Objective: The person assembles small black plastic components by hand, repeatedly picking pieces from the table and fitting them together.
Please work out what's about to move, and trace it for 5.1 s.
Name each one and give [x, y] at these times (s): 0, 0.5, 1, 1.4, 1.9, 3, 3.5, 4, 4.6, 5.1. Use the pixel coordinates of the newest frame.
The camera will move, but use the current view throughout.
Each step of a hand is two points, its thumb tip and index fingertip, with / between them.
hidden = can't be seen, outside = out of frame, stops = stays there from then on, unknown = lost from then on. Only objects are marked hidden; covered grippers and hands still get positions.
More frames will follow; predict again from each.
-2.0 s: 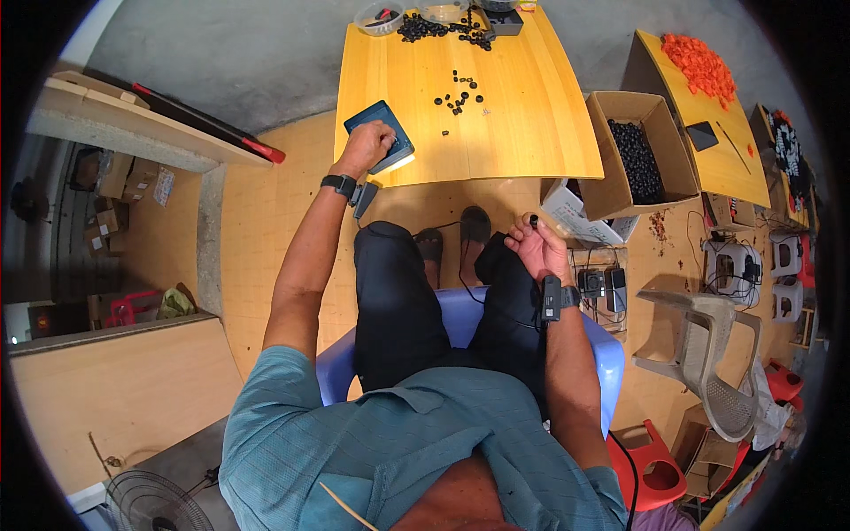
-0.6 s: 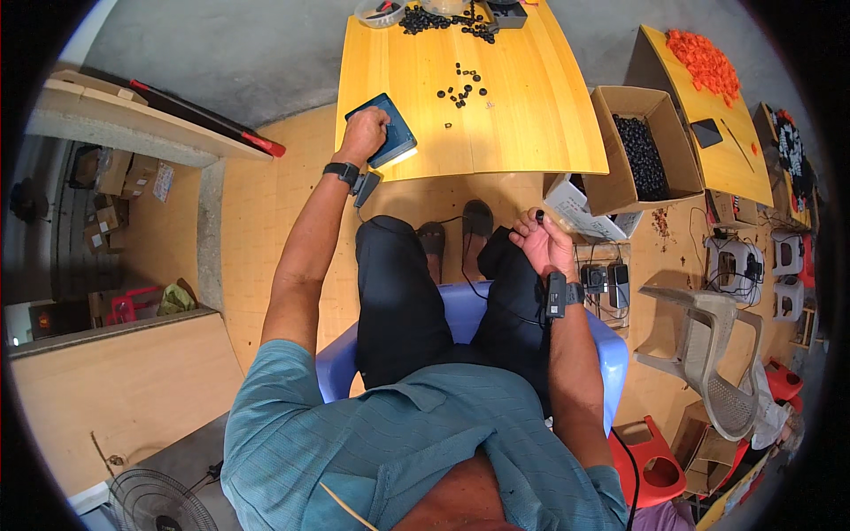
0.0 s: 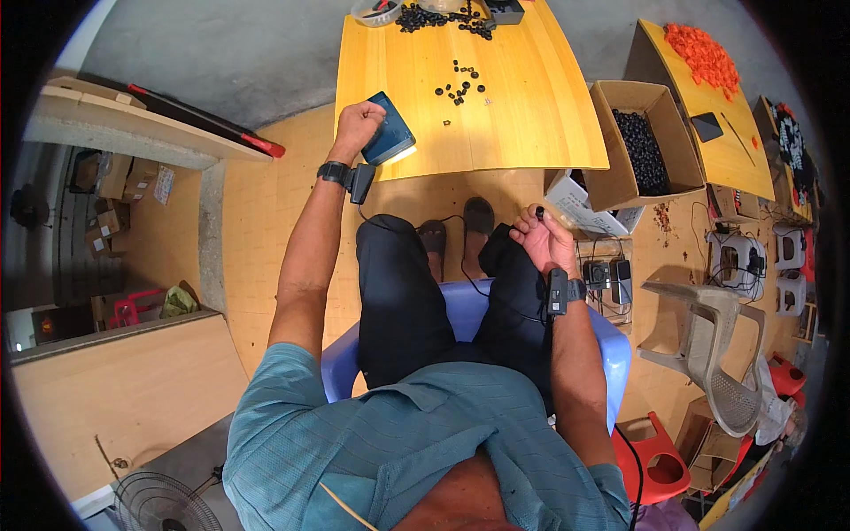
left hand: [381, 118]/[385, 117] [386, 123]/[388, 123] [381, 123]/[388, 123] [384, 122]/[385, 122] [381, 120]/[381, 114] [367, 115]/[371, 111] [376, 127]/[375, 122] [354, 113]/[356, 110] [409, 138]/[404, 129] [408, 126]/[409, 121]

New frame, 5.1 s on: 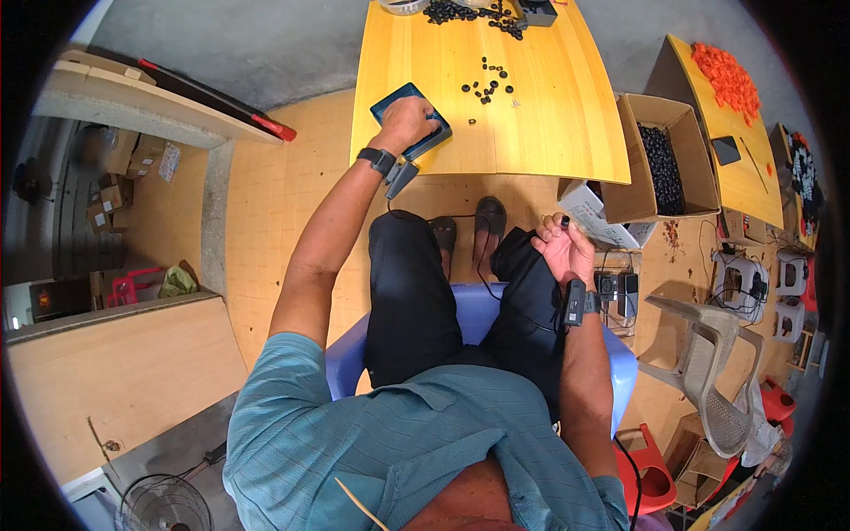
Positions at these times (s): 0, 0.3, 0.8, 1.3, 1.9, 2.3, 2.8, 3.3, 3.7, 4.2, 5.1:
left hand: [426, 121]/[427, 116] [419, 111]/[415, 109] [398, 125]/[400, 120] [395, 134]/[399, 132] [398, 130]/[401, 128] [399, 130]/[400, 125] [406, 132]/[410, 127] [410, 127]/[407, 124] [421, 101]/[418, 102] [473, 25]/[476, 20] [501, 54]/[498, 55]

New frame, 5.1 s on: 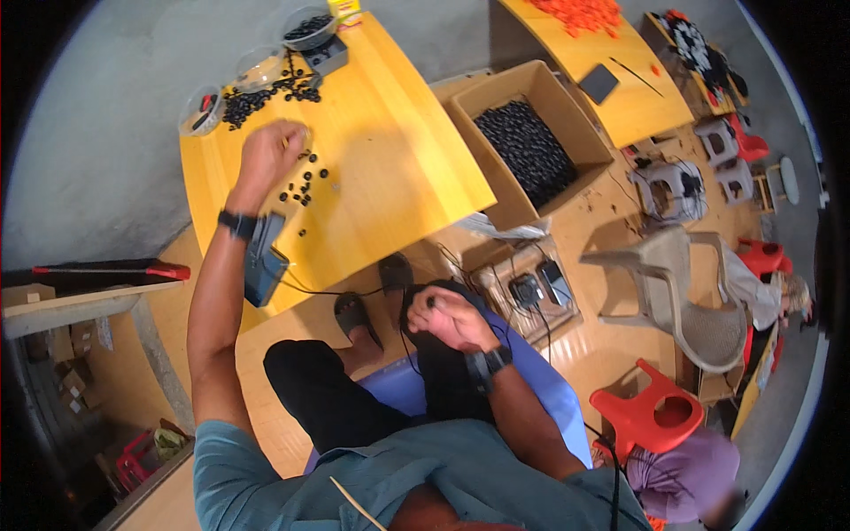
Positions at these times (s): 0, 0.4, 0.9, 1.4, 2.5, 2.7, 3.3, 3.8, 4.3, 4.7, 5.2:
black plastic cylindrical housing: [430, 303] [421, 315] [445, 361] [440, 367] [437, 354] [449, 326] [446, 324] [445, 356] [453, 365] stops
small black plastic cap: [301, 232] [301, 232] [301, 232] [301, 232] [301, 232] [301, 232] [365, 297] [431, 358] [439, 369] [445, 376] [445, 377]
left hand: [302, 135]/[302, 136] [403, 316]/[405, 310] [432, 375]/[438, 367] [435, 383]/[446, 371] [437, 368]/[443, 353] [368, 288]/[366, 278] [324, 236]/[324, 231] [424, 367]/[427, 356] [439, 377]/[442, 367] [444, 386]/[448, 373] [446, 385]/[451, 376]
right hand: [442, 297]/[428, 307] [430, 313]/[413, 308] [453, 356]/[435, 357] [449, 365]/[429, 361] [447, 351]/[421, 349] [461, 328]/[444, 329] [459, 323]/[445, 327] [456, 354]/[435, 351] [464, 363]/[446, 362] stops

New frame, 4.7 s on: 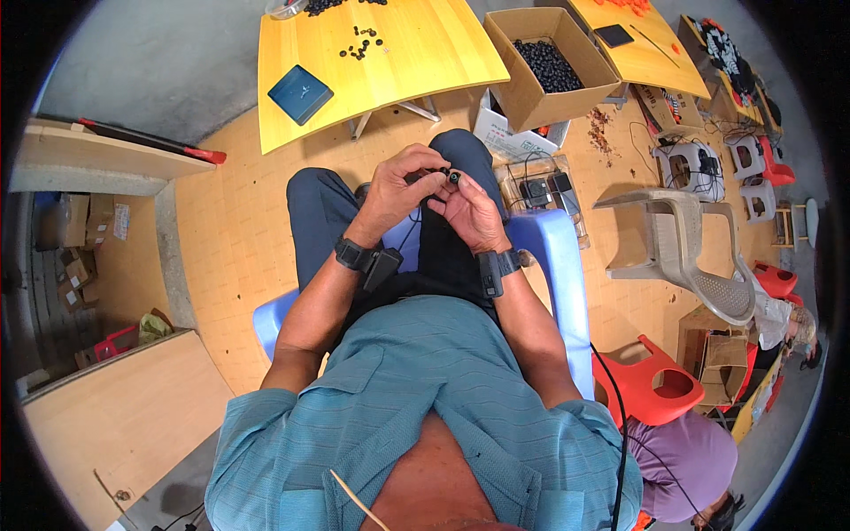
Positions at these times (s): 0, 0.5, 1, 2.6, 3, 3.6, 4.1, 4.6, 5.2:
black plastic cylindrical housing: [454, 177] [452, 179] [450, 180] hidden [461, 175] [471, 166] hidden hidden hidden
left hand: [442, 180]/[448, 167] [444, 184]/[450, 173] [444, 184]/[450, 175] [462, 175]/[451, 184] [439, 157]/[448, 169] [415, 156]/[423, 171] [410, 164]/[413, 176] [403, 157]/[403, 163] [304, 98]/[302, 97]
right hand: [466, 177]/[447, 172] [463, 176]/[443, 171] [459, 178]/[441, 174] [456, 185]/[446, 189] [473, 172]/[452, 172] [479, 164]/[459, 161] [538, 60]/[518, 56] [465, 130]/[441, 124] [463, 126]/[440, 123]

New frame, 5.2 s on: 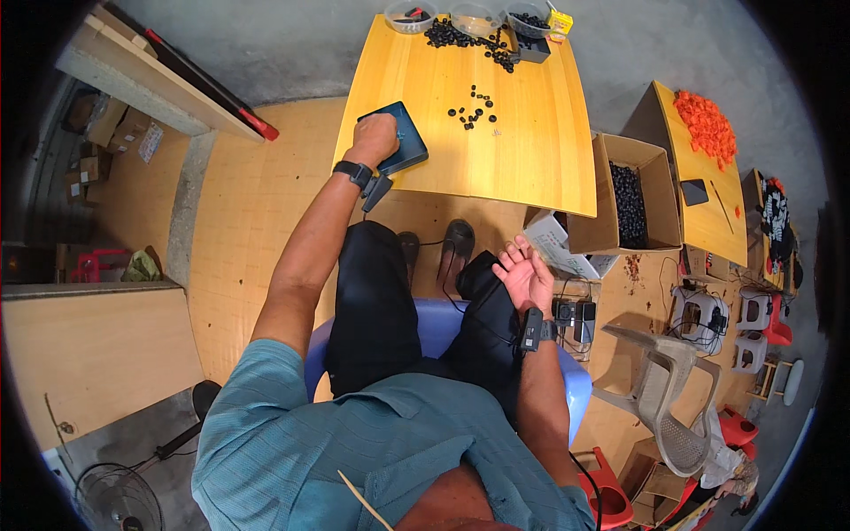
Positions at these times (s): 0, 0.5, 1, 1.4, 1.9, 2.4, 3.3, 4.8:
tiny metal spring: hidden hidden [401, 130] [459, 202] [485, 233] [486, 240] [485, 240] [488, 250]
left hand: [391, 135]/[388, 132] [392, 124]/[390, 120] [400, 132]/[402, 124] [456, 204]/[463, 196] [478, 235]/[483, 228] [479, 242]/[483, 242] [478, 243]/[480, 242] [476, 254]/[481, 247]
right hand: [538, 252]/[518, 238] [539, 252]/[518, 237] [531, 251]/[513, 236] [465, 208]/[460, 193] [488, 237]/[490, 222] [487, 249]/[491, 236] [488, 245]/[489, 234] [501, 241]/[487, 259]

